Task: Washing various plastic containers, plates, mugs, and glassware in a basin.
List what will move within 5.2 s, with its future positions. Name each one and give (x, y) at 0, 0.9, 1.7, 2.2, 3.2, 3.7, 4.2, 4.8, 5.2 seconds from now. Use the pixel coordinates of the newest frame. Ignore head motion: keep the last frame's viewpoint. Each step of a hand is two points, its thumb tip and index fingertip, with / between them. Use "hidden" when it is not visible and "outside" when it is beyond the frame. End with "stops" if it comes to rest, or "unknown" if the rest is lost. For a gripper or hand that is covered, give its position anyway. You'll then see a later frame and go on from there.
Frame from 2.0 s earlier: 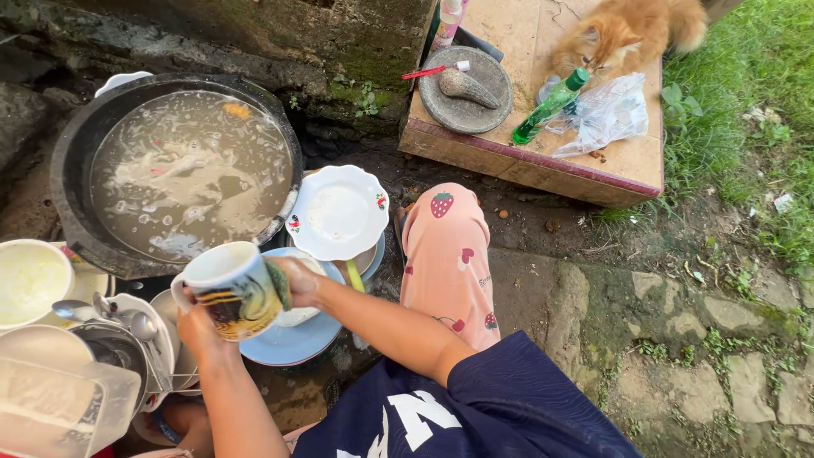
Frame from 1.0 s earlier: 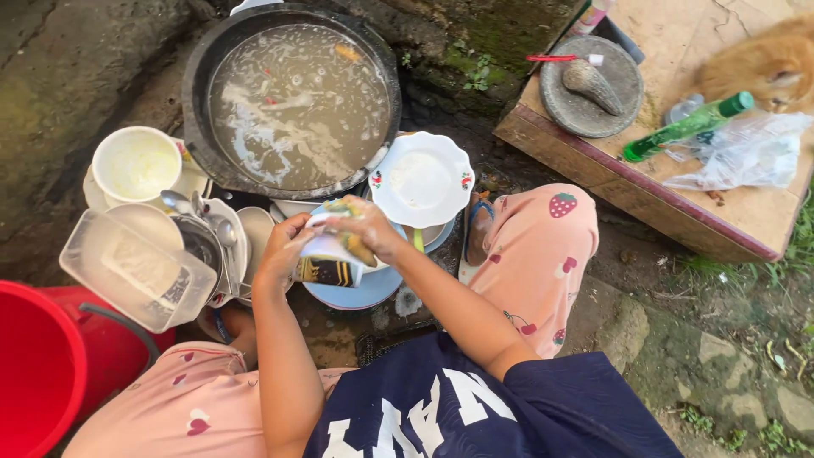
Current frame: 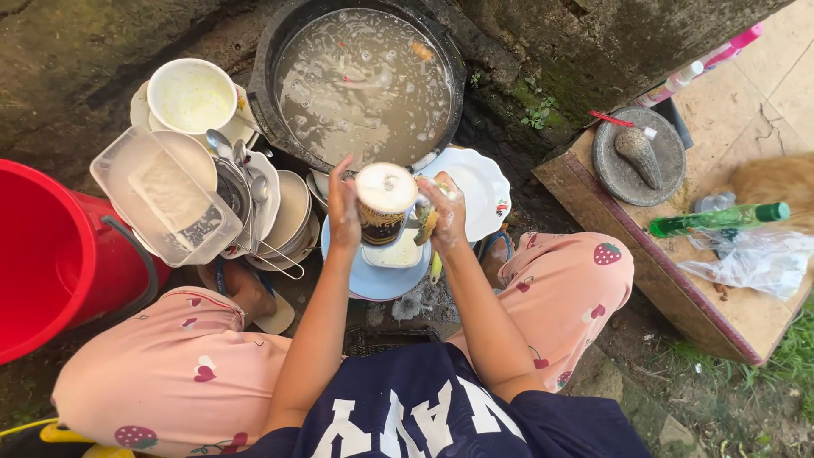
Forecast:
white printed mug: (384, 204) (397, 200) (364, 190) (386, 207) (374, 202) (381, 197) (407, 197) (391, 193) (360, 205)
green and yellow sponge: (429, 216) (432, 209) (385, 190) (391, 174) (401, 206) (417, 182) (430, 181) (445, 180) (397, 199)
left hand: (361, 190)/(354, 163) (418, 232)/(413, 208) (377, 200)/(377, 172) (351, 195)/(375, 185) (365, 203)/(374, 188) (358, 207)/(372, 192) (365, 184)/(384, 187) (374, 187)/(362, 173) (341, 198)/(356, 209)
right hand: (423, 179)/(430, 187) (432, 169)/(436, 175) (386, 191)/(367, 164) (396, 166)/(367, 168) (392, 196)/(393, 192) (416, 177)/(401, 165) (419, 183)/(399, 181) (431, 173)/(423, 169) (364, 218)/(369, 199)

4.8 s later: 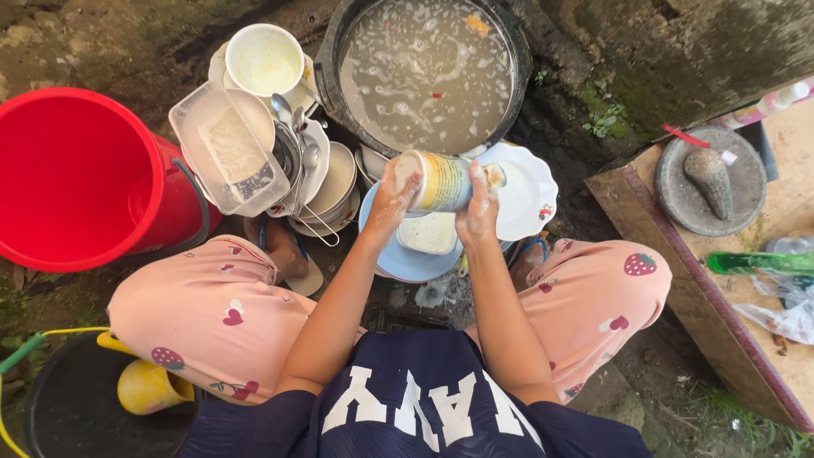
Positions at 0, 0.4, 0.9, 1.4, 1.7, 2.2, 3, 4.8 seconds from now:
white printed mug: (435, 182) (403, 190) (411, 191) (357, 227) (334, 269) (335, 255) (325, 271) (325, 271)
green and yellow sponge: (492, 177) (440, 189) (448, 184) (441, 180) (451, 177) (440, 179) (444, 191) hidden
left hand: (419, 174)/(409, 159) (384, 181)/(397, 194) (428, 235)/(412, 214) (337, 207)/(327, 233) (331, 259)/(319, 278) (334, 255)/(331, 261) (312, 265)/(308, 270) (417, 140)/(409, 139)
right hand: (478, 167)/(471, 162) (404, 203)/(411, 186) (426, 175)/(431, 178) (439, 171)/(437, 165) (450, 166)/(450, 161) (460, 161)/(443, 162) (459, 177)/(454, 176) unknown

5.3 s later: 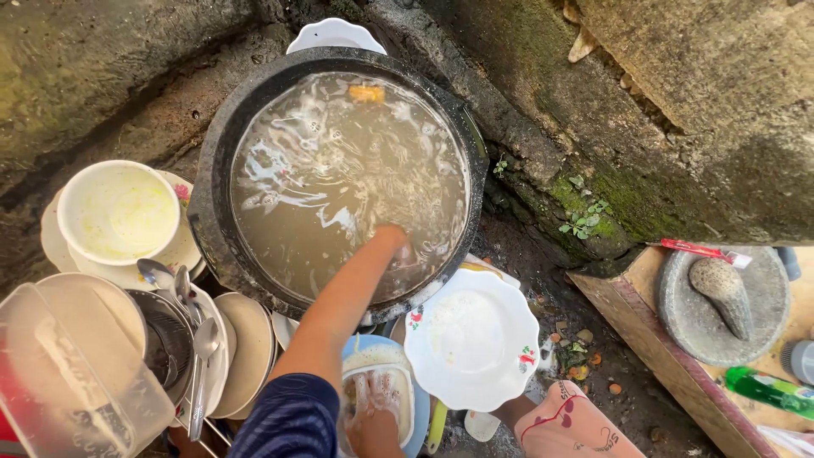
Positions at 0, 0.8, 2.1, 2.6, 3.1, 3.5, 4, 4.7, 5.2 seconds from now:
green and yellow sponge: hidden (365, 383) (394, 363) (382, 375) (381, 376) (382, 431) (377, 408) (406, 359) (407, 367)
clear drinking glass with flower print: hidden hidden (370, 360) (363, 371) (359, 377) (359, 394) (357, 386) (379, 373) (379, 382)
left hand: (379, 259)/(376, 253) (350, 219)/(338, 183) (359, 341)/(358, 314) (342, 356)/(357, 326) (330, 365)/(367, 330) (322, 376)/(355, 334) (334, 365)/(358, 334) (392, 356)/(375, 319) (346, 379)/(389, 339)

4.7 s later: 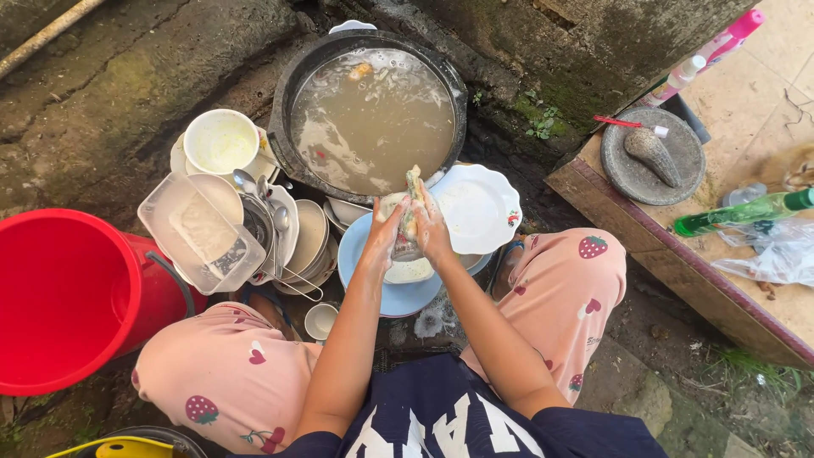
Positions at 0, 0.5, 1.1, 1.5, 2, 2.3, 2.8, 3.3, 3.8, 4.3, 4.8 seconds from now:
green and yellow sponge: (412, 197) (411, 188) (418, 201) (393, 210) (409, 194) (410, 205) (425, 243) (426, 252) (440, 176) (421, 210) (412, 221)
clear drinking glass with flower print: (397, 225) (396, 222) (403, 218) (381, 221) (403, 225) (389, 208) (407, 214) (423, 219) (412, 204) (391, 225) (388, 219)
left hand: (403, 201)/(392, 194) (374, 208)/(402, 198) (402, 210)/(401, 183) (377, 196)/(384, 192) (384, 201)/(404, 198) (400, 194)/(392, 191) (409, 223)/(405, 180) (434, 241)/(414, 196) (418, 239)/(408, 181) (376, 216)/(387, 210) (368, 199)/(380, 212)
right hand: (416, 203)/(419, 182) (406, 201)/(411, 177) (430, 193)/(416, 188) (395, 222)/(403, 201) (414, 191)/(408, 190) (404, 218)/(413, 199) (428, 202)/(401, 202) (432, 211)/(417, 210) (449, 186)/(438, 173) (425, 195)/(420, 199) (412, 228)/(406, 197)

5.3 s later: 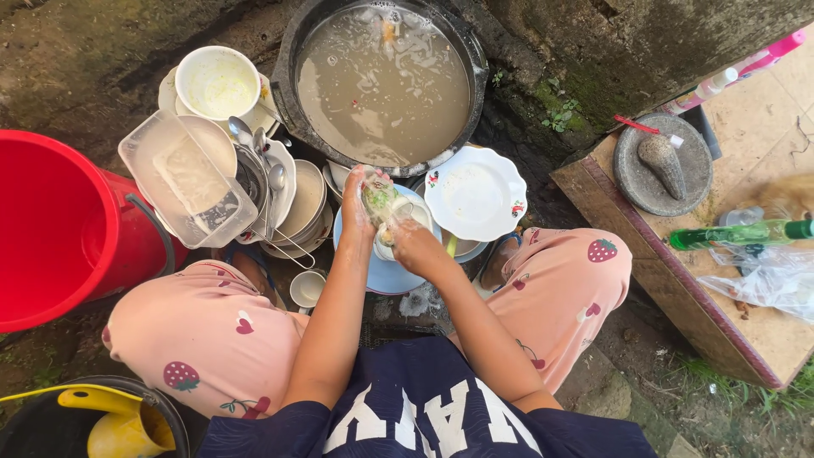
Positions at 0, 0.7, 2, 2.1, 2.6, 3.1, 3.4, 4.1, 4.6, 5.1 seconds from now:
green and yellow sponge: (388, 229) (399, 206) (393, 206) (396, 201) (392, 207) (388, 200) (397, 192) (390, 193) stops
clear drinking glass with flower print: (379, 200) (391, 192) (387, 193) (391, 191) (387, 196) (382, 191) (393, 183) (387, 185) (389, 190) (386, 192)
left hand: (360, 168)/(365, 163) (373, 175)/(383, 152) (366, 178)/(390, 162) (376, 171)/(394, 162) (363, 175)/(388, 156) (368, 168)/(385, 164) (379, 165)/(396, 163) (366, 155)/(385, 159) (366, 176)/(406, 174) (366, 177)/(393, 168)
right hand: (400, 242)/(389, 226) (388, 217)/(386, 194) (388, 218)/(390, 192) (387, 221)/(388, 196) (391, 207)/(388, 186) (384, 219)/(377, 194) (390, 210)/(389, 190) (386, 221)/(381, 201) (397, 210)/(398, 186) (396, 205)/(386, 187)

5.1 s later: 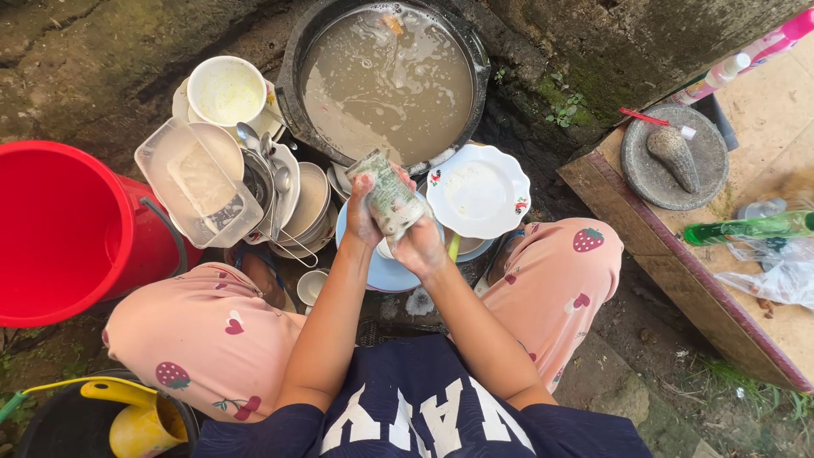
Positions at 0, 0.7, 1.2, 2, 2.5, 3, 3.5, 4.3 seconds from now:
green and yellow sponge: (388, 197) (381, 199) (402, 193) (409, 191) (428, 178) (418, 152) (422, 164) (416, 159)
clear drinking glass with flower print: (384, 193) (378, 195) (394, 186) (381, 189) (388, 195) (408, 185) (399, 192) (384, 190)
left hand: (363, 180)/(392, 170) (350, 179)/(384, 168) (388, 188)/(410, 172) (354, 164)/(388, 163) (374, 179)/(388, 176) (374, 176)/(387, 180) (379, 180)/(396, 177) (376, 189)/(387, 180)
right hand: (396, 206)/(386, 189) (392, 213)/(390, 190) (409, 201)/(401, 172) (422, 180)/(411, 173) (421, 180)/(434, 168) (390, 197)/(427, 157) (396, 195)/(433, 162) (400, 197)/(422, 183)

